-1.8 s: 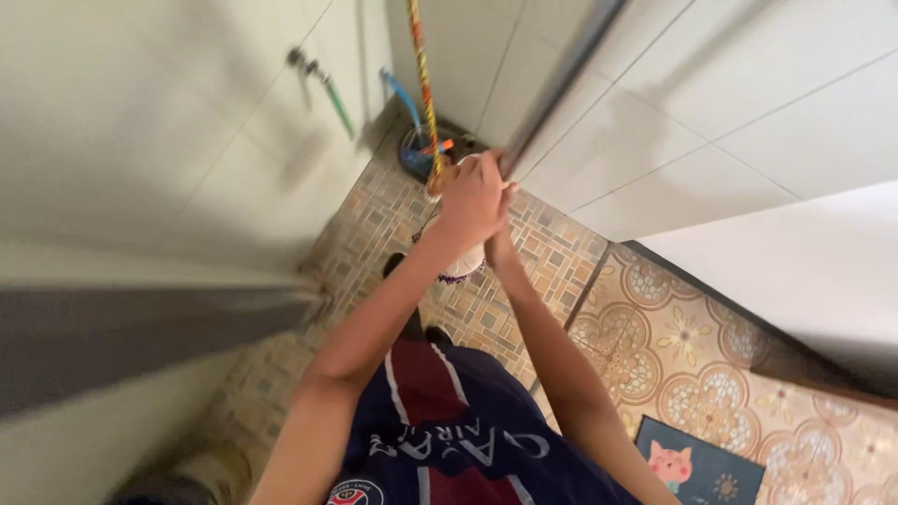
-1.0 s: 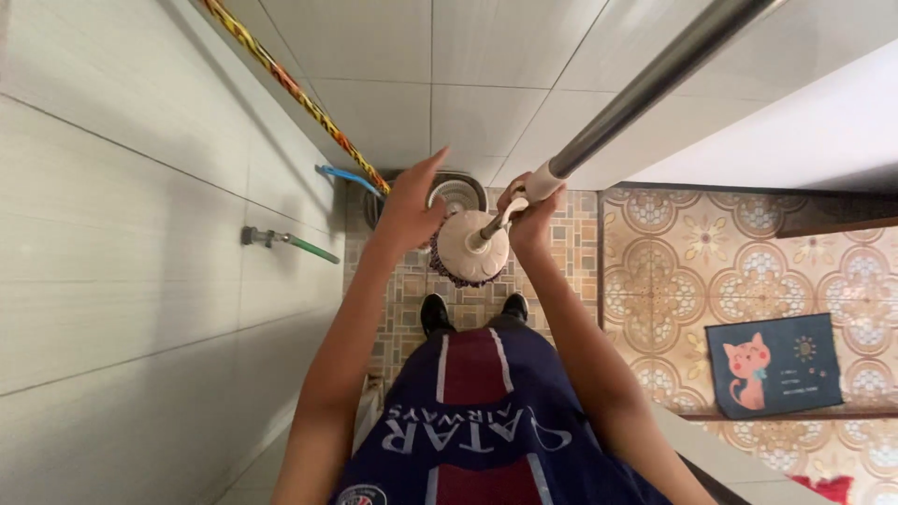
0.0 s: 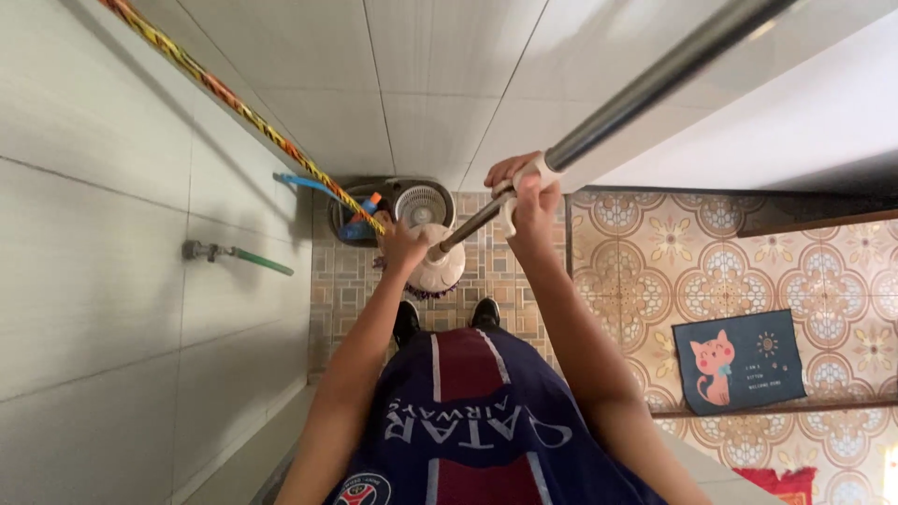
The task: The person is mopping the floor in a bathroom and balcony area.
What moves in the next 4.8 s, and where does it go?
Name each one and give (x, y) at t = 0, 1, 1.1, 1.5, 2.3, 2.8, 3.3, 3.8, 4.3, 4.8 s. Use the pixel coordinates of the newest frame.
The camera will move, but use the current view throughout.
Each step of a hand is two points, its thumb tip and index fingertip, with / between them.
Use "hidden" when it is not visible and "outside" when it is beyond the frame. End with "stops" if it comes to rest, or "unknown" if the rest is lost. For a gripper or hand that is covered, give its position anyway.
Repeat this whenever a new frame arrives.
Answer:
spin mop with steel handle: (516, 188) (477, 116) (472, 123) (469, 143) (421, 120) (405, 143) (419, 99) (407, 120) (439, 97) (431, 139)
left hand: (426, 230)/(399, 216) (489, 127)/(479, 105) (478, 136)/(471, 110) (470, 155)/(472, 123) (432, 112)/(432, 92) (452, 46)/(431, 55) (446, 73)/(441, 83) (431, 100)/(420, 120) (508, 33)/(489, 54) (454, 114)/(441, 114)
right hand: (532, 179)/(512, 177) (427, 144)/(438, 127) (424, 149)/(437, 132) (439, 152)/(447, 146) (394, 151)/(391, 127) (377, 109)/(385, 78) (387, 130)/(393, 109) (384, 139)/(388, 116) (418, 92)/(423, 57) (413, 151)/(406, 136)

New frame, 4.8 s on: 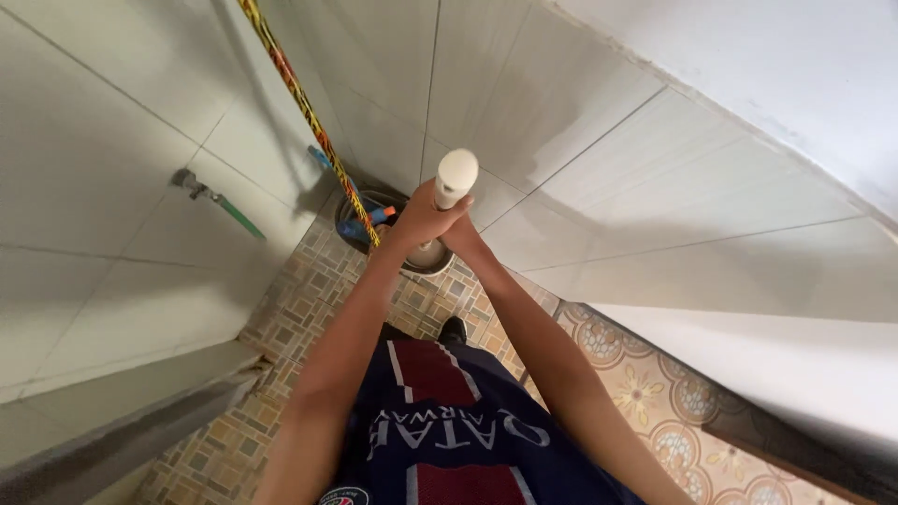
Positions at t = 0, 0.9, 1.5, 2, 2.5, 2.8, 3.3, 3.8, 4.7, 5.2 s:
spin mop with steel handle: (443, 208) (426, 194) (453, 174) (464, 198) (435, 197) (455, 183) (442, 228) (456, 183) (449, 144) (451, 232)
left hand: (472, 200)/(463, 192) (459, 187)/(454, 183) (507, 153)/(498, 147) (498, 198)/(503, 178) (469, 196)/(460, 195) (513, 183)/(499, 180) (460, 228)/(461, 216) (524, 184)/(521, 162) (509, 118)/(508, 83) (472, 246)/(483, 217)
right hand: (425, 207)/(426, 191) (407, 194)/(427, 166) (431, 183)/(434, 164) (437, 198)/(446, 175) (419, 208)/(418, 189) (424, 182)/(434, 149) (423, 229)/(422, 212) (420, 195)/(425, 152) (411, 161)/(427, 119) (430, 230)/(435, 213)

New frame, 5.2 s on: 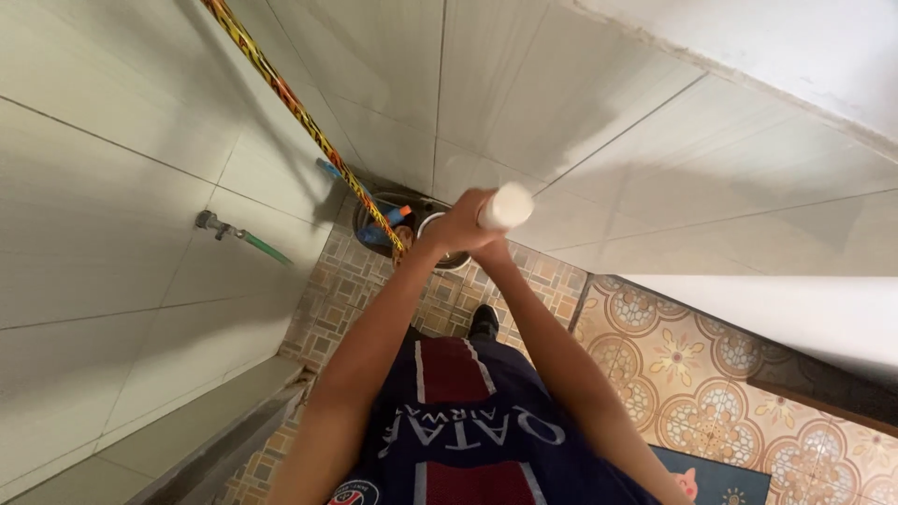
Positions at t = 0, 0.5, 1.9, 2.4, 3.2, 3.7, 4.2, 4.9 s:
spin mop with steel handle: (484, 222) (499, 163) (464, 226) (495, 189) (482, 178) (493, 203) (481, 223) (502, 200)
left hand: (510, 234)/(516, 203) (579, 147)/(556, 145) (486, 232)/(482, 201) (556, 179)/(543, 146) (531, 171)/(507, 160) (520, 210)/(521, 180) (495, 234)/(482, 214) (495, 215)/(487, 196)
right hand: (460, 222)/(463, 204) (456, 184)/(459, 133) (442, 236)/(441, 214) (459, 205)/(455, 169) (452, 199)/(451, 167) (460, 210)/(464, 183) (461, 234)/(462, 228) (506, 143)/(506, 138)

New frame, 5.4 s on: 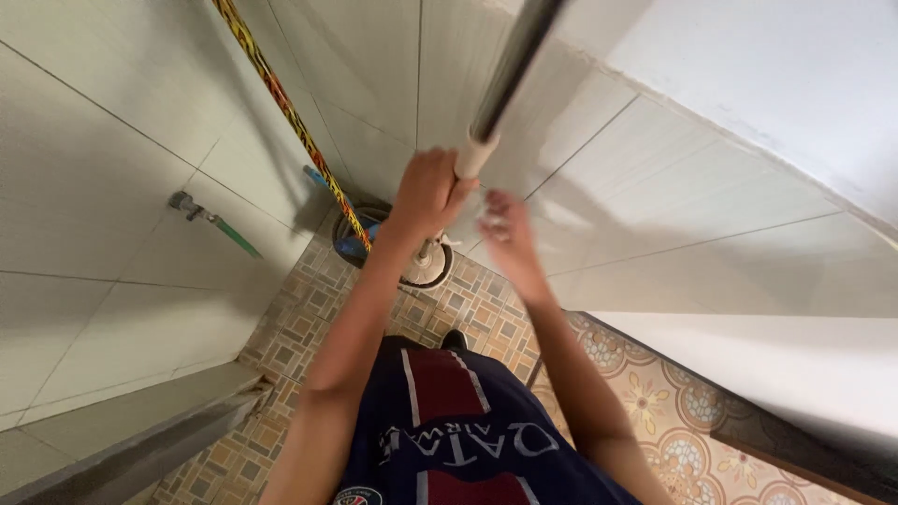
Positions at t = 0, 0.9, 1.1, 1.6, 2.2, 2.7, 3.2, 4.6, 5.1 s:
spin mop with steel handle: (464, 171) (599, 375) (658, 450) outside outside outside outside outside outside
left hand: (476, 176)/(459, 175) (616, 406)/(601, 389) (678, 493)/(654, 453) outside outside outside outside outside outside
right hand: (482, 220)/(491, 197) (563, 358)/(574, 353) (600, 427)/(610, 427) outside outside outside outside outside outside

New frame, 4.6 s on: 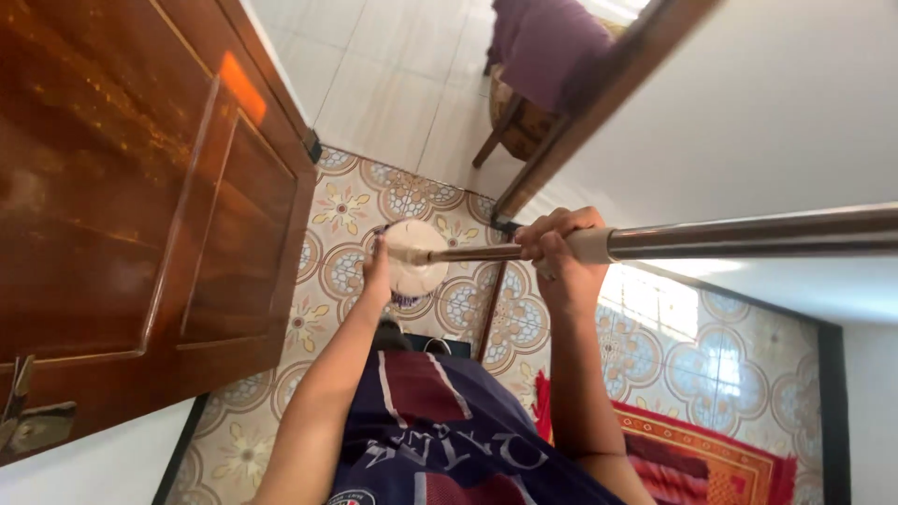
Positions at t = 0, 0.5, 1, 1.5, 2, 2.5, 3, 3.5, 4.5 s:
spin mop with steel handle: (526, 251) (474, 105) outside outside outside outside outside outside outside
left hand: (380, 232)/(390, 244) (353, 128)/(353, 149) (384, 27)/(367, 48) outside outside outside outside outside outside
right hand: (546, 237)/(560, 236) outside outside outside outside outside outside outside outside

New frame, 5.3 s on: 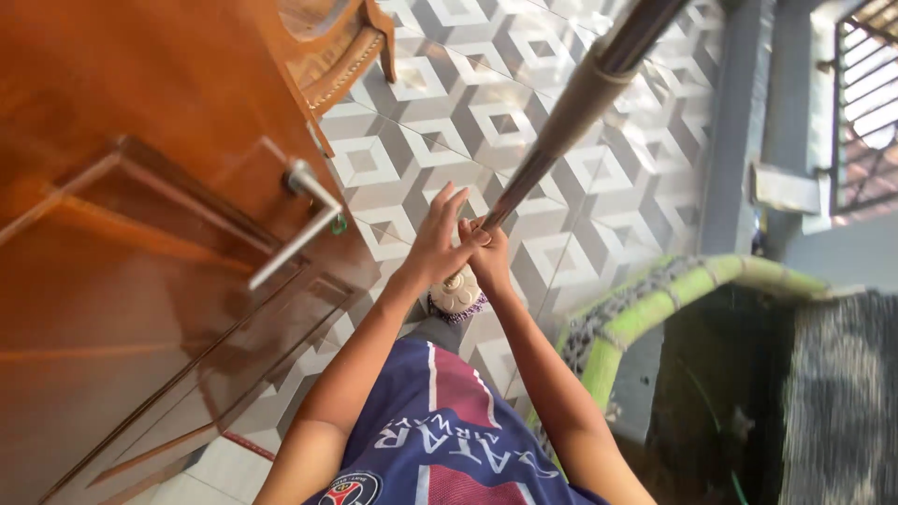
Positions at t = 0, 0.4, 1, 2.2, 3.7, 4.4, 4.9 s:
spin mop with steel handle: (485, 230) (454, 118) (415, 121) (435, 416) outside outside outside
wooden door with silver lever handle: (154, 267) (154, 267) (189, 394) outside outside outside outside
left hand: (483, 237)/(465, 190) (390, 141)/(363, 137) (376, 208)/(361, 228) outside outside outside outside
right hand: (462, 221)/(467, 234) (433, 112)/(441, 130) (398, 131)/(409, 143) (436, 450)/(445, 426) outside outside outside

